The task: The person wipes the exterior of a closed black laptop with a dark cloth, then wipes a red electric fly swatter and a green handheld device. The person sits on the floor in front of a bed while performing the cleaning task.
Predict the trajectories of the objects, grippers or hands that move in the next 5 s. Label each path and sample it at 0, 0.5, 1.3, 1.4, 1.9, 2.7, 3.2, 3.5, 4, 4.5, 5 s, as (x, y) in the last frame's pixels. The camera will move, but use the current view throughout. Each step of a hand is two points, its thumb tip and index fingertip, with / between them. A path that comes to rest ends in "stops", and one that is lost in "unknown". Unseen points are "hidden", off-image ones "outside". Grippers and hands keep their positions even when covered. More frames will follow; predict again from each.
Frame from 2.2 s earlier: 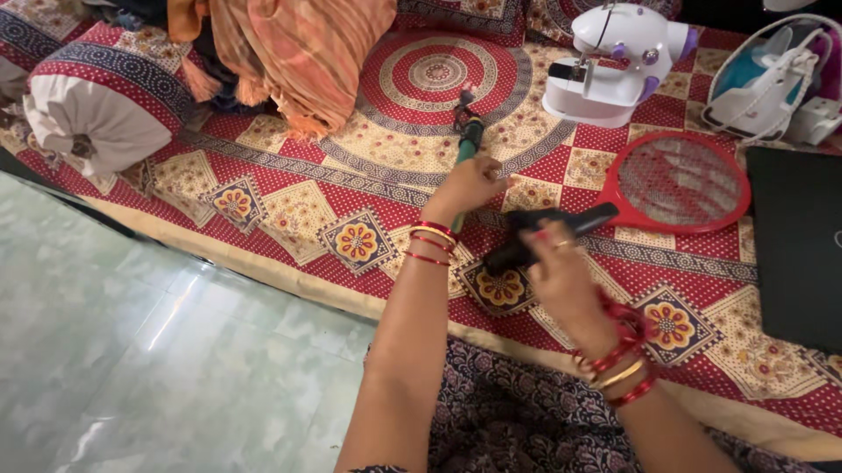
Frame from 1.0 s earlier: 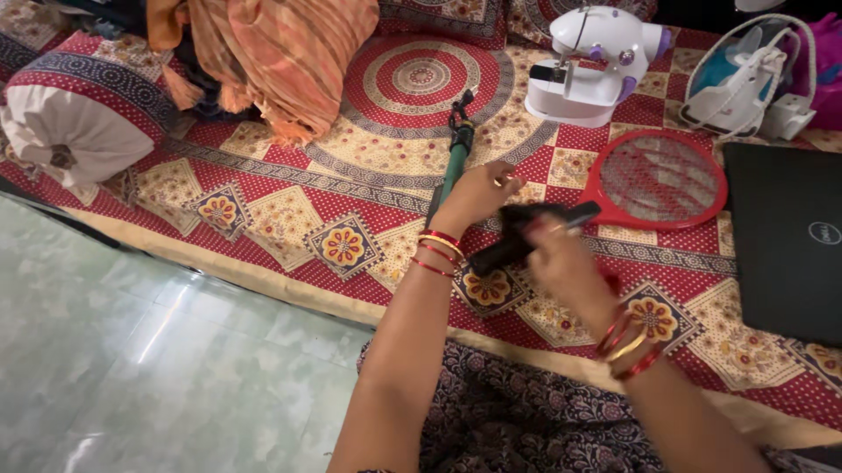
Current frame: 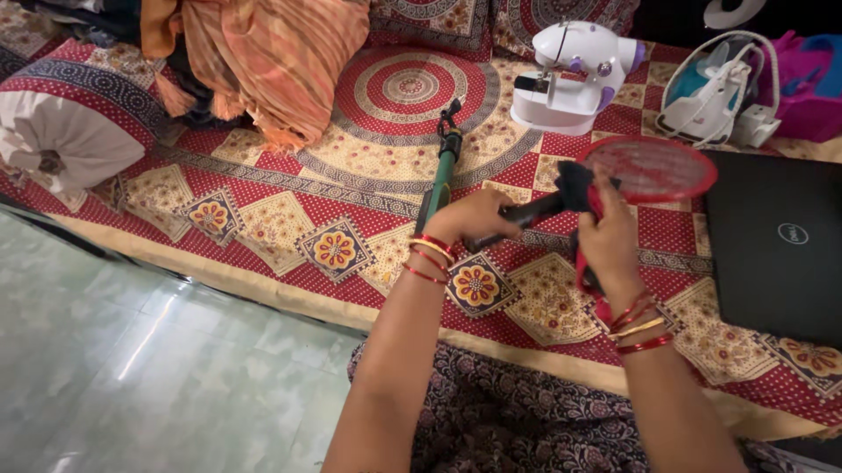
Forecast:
red electric fly swatter with black handle: (592, 193) (616, 177) (612, 181) (612, 180) (611, 192) (598, 193) (629, 187) (643, 188) (614, 197) (612, 177) (597, 201)
dark cloth with red trim: (579, 200) (554, 197) (520, 207) (503, 211) (526, 208) (538, 221) (558, 192) (589, 192) (517, 205) (569, 191) (525, 210)
left hand: (515, 238)/(509, 227) (516, 219)/(522, 221) (504, 158)/(516, 203) (503, 156)/(520, 203) (505, 161)/(517, 212) (513, 244)/(512, 229) (520, 212)/(527, 199) (505, 232)/(498, 220) (478, 161)/(478, 188) (486, 161)/(505, 216) (498, 221)/(473, 245)
right hand: (585, 216)/(596, 170) (571, 216)/(573, 177) (534, 223)/(520, 187) (520, 232)/(506, 197) (536, 236)/(521, 204) (555, 247)/(543, 219) (569, 202)/(559, 185) (588, 201)/(578, 181) (519, 226)/(512, 204) (570, 210)/(557, 178) (535, 236)/(520, 206)

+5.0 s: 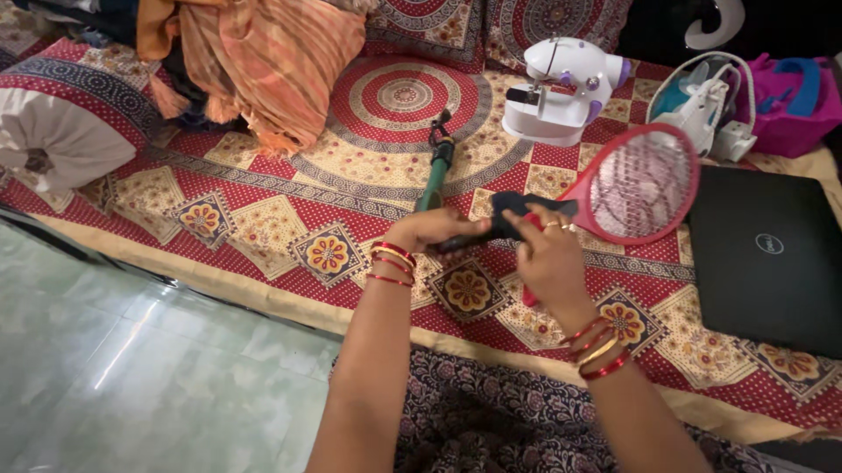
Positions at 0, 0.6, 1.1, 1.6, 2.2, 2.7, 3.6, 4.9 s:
red electric fly swatter with black handle: (587, 209) (573, 213) (572, 223) (553, 232) stops
dark cloth with red trim: (517, 217) (562, 219) (604, 234) (551, 205) (655, 216) (629, 259) (564, 249) (549, 240)
left hand: (490, 227)/(466, 251) (514, 245)/(503, 229) (519, 246)/(515, 232) (522, 254)/(507, 237) (532, 250)/(516, 233) (534, 246)/(515, 233) (530, 248)/(511, 237) (527, 250)/(507, 238)
right hand: (527, 243)/(512, 213) (567, 223)/(559, 200) (615, 236)/(601, 211) (556, 215)/(543, 196) (660, 224)/(651, 204) (625, 271)/(629, 252) (559, 283)/(559, 245) (564, 261)/(547, 237)

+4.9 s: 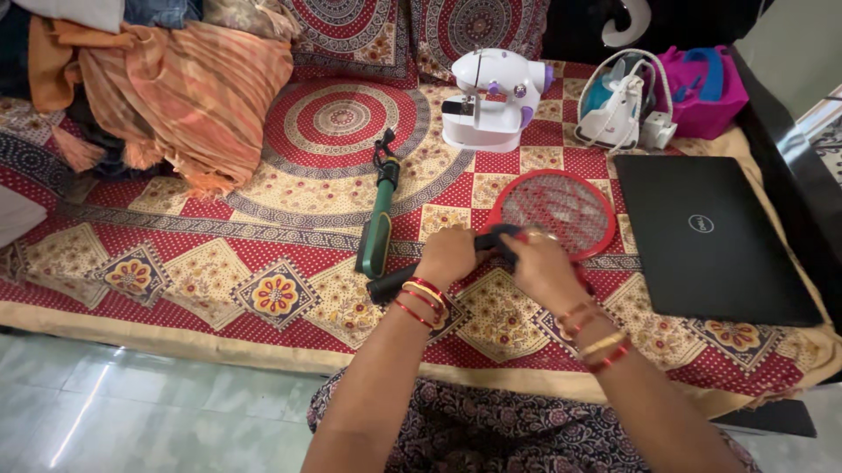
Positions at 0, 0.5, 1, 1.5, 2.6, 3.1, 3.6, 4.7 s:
red electric fly swatter with black handle: (507, 233) (504, 240) (507, 237) (508, 236) (553, 210) (536, 214) (531, 221) (538, 192)
dark cloth with red trim: (508, 243) (582, 239) (525, 191) (602, 230) (528, 217) (533, 203) (606, 172) (564, 249)
left hand: (488, 255)/(468, 245) (478, 266)/(470, 247) (480, 265)/(472, 244) (481, 264)/(471, 242) (499, 247)/(490, 241) (496, 258)/(486, 242) (500, 257)/(491, 237) (502, 242)/(491, 227)
right hand: (524, 262)/(505, 240) (588, 255)/(583, 232) (532, 192)/(521, 181) (610, 249)/(602, 224) (531, 252)/(503, 221) (534, 242)/(510, 211) (600, 209)/(582, 168) (577, 226)/(570, 211)

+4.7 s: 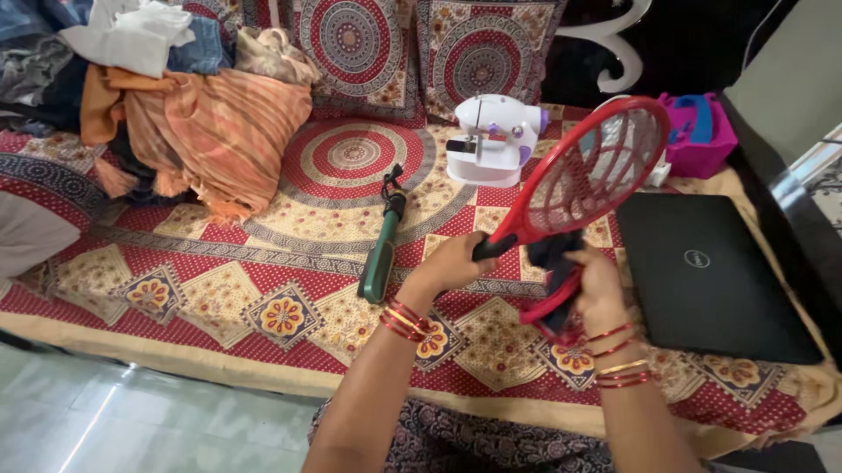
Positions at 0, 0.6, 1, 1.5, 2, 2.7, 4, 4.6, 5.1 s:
red electric fly swatter with black handle: (529, 218) (530, 216) (529, 243) (513, 248) (505, 251) stops
dark cloth with red trim: (558, 275) (521, 291) (528, 252) (519, 267) (497, 248) (570, 210) (597, 268) (536, 261) (534, 217)
left hand: (495, 265)/(486, 252) (502, 259)/(490, 247) (500, 269)/(494, 252) (492, 268)/(482, 260) (476, 269)/(473, 260) (485, 276)/(472, 266) stops
right hand: (570, 253)/(563, 238) (531, 271)/(526, 258) (545, 267)/(529, 234) (540, 286)/(520, 267) (516, 258)/(492, 239) (569, 213)/(566, 199) (594, 275)/(603, 267) (536, 244)/(521, 224) (532, 208)/(533, 203)

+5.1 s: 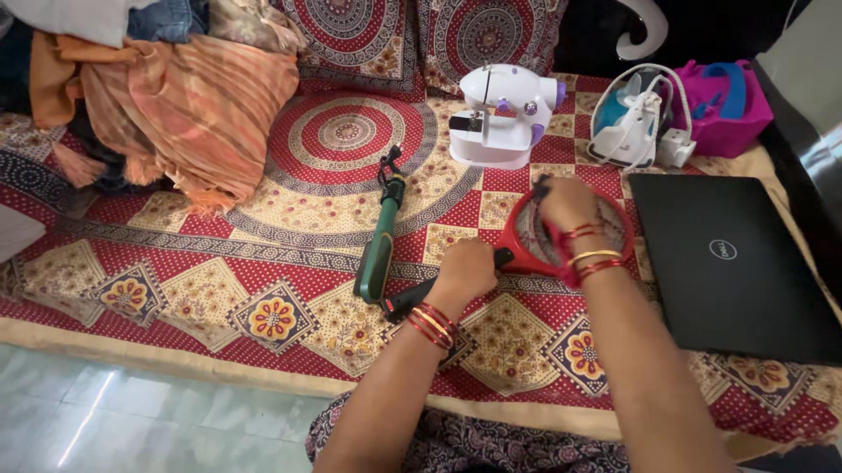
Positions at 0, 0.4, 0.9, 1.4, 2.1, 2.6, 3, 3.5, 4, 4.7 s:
dark cloth with red trim: (546, 204) (553, 268) (552, 213) (613, 224) (593, 259) (515, 273) (505, 252) (445, 280) (416, 293) (464, 276)
left hand: (492, 273)/(480, 262) (491, 264)/(481, 259) (493, 272)/(480, 260) (495, 269)/(480, 257) (471, 284)/(463, 262) (466, 268)/(463, 257) (455, 253)/(447, 249) (421, 228)/(422, 228) (416, 232)/(421, 230) (420, 236)/(425, 233)
right hand: (545, 194)/(546, 188) (561, 265)/(536, 249) (550, 215)/(549, 216) (611, 224)/(613, 207) (591, 249)/(589, 225) (523, 268)/(517, 239) (495, 250)/(500, 231) (459, 287)/(439, 259) (428, 314)/(405, 282) (481, 290)/(456, 260)

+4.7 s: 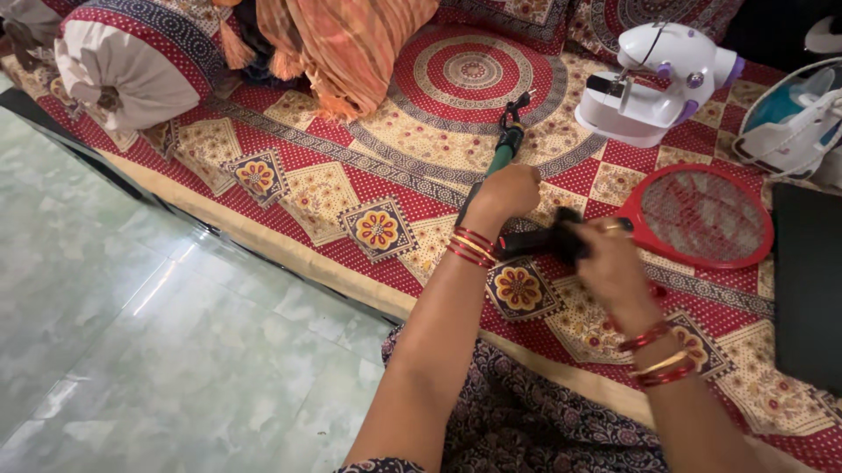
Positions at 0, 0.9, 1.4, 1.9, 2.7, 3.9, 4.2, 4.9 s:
red electric fly swatter with black handle: (637, 226) (645, 220) (651, 218) (638, 228) (606, 228) (609, 228) (612, 227) (648, 215)
dark cloth with red trim: (570, 238) (666, 245) (636, 202) (659, 261) (721, 275) (597, 229) (669, 273) (660, 237)
left hand: (530, 190)/(534, 189) (587, 231)/(576, 215) (596, 234)/(586, 224) (586, 233)/(590, 221) (584, 247)/(568, 220) (580, 238)/(567, 224) (583, 238)/(570, 221) (617, 230)/(592, 228)
right hand: (583, 256)/(567, 221) (661, 240)/(669, 215) (640, 189)/(637, 181) (664, 278)/(661, 249) (727, 279)/(731, 258) (612, 244)/(597, 224) (675, 291)/(670, 261) (648, 264)/(652, 220)

